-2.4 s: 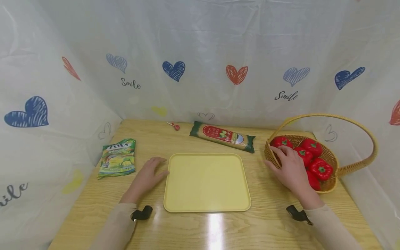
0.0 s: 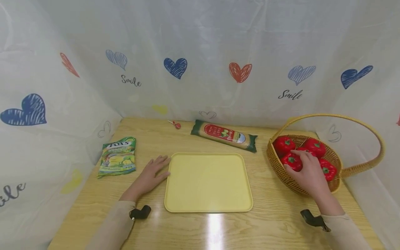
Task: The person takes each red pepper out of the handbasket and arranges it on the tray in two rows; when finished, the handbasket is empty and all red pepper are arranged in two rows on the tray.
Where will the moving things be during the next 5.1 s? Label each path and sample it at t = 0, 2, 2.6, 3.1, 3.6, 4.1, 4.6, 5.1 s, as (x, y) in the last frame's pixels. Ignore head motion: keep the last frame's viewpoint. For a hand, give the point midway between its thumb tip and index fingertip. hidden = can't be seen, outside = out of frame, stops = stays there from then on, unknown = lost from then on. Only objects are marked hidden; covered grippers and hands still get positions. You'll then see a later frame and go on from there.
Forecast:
red bell pepper: (292, 162) (294, 157) (291, 155) (283, 154) (270, 156) (260, 157) (248, 160) (237, 162)
right hand: (289, 160) (290, 153) (287, 151) (278, 151) (268, 153) (257, 155) (244, 158) (233, 160)

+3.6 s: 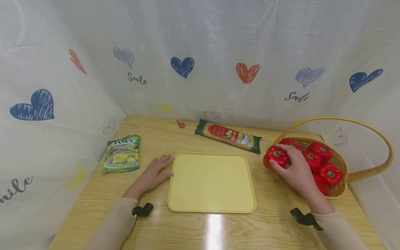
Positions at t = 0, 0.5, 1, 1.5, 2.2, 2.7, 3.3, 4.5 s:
red bell pepper: (276, 158) (265, 159) (252, 161) (242, 163) (229, 161) (219, 161) (209, 159) (190, 156)
right hand: (273, 155) (262, 156) (248, 159) (237, 161) (223, 160) (214, 159) (203, 158) (183, 154)

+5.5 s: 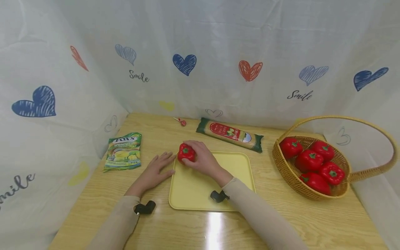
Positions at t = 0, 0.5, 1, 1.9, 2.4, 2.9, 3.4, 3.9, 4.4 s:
right hand: (180, 152) (180, 151) (182, 151) (192, 152) (199, 154) (206, 157) (214, 158) (223, 158) (231, 160)

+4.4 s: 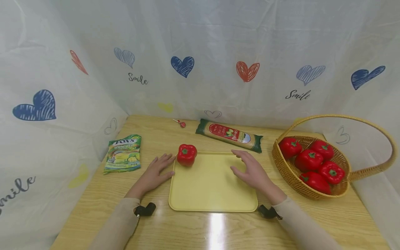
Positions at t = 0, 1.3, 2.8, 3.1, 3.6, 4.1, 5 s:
right hand: (230, 160) (265, 154) (304, 150) (310, 150) (309, 153) (306, 156) (308, 156)

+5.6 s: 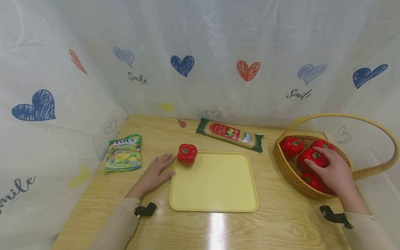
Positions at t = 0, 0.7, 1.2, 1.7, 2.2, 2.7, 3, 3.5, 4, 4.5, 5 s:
red bell pepper: (312, 160) (308, 159) (306, 157) (301, 156) (297, 155) (287, 156) (281, 158) (272, 160) (263, 162) (255, 163) (246, 163)
right hand: (311, 155) (307, 155) (304, 154) (299, 153) (293, 152) (283, 154) (277, 156) (267, 159) (259, 161) (250, 162) (240, 162)

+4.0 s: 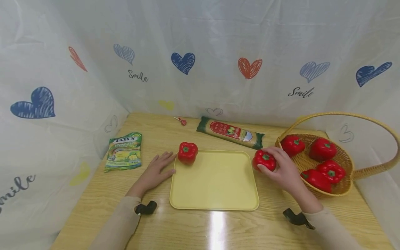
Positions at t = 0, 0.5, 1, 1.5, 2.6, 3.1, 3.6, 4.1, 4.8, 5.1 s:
red bell pepper: (264, 160) (256, 162) (247, 162) (240, 161) (222, 158) (218, 156) stops
right hand: (260, 160) (251, 161) (241, 161) (234, 161) (216, 157) (212, 155) (210, 155) (209, 155) (211, 153) (212, 152)

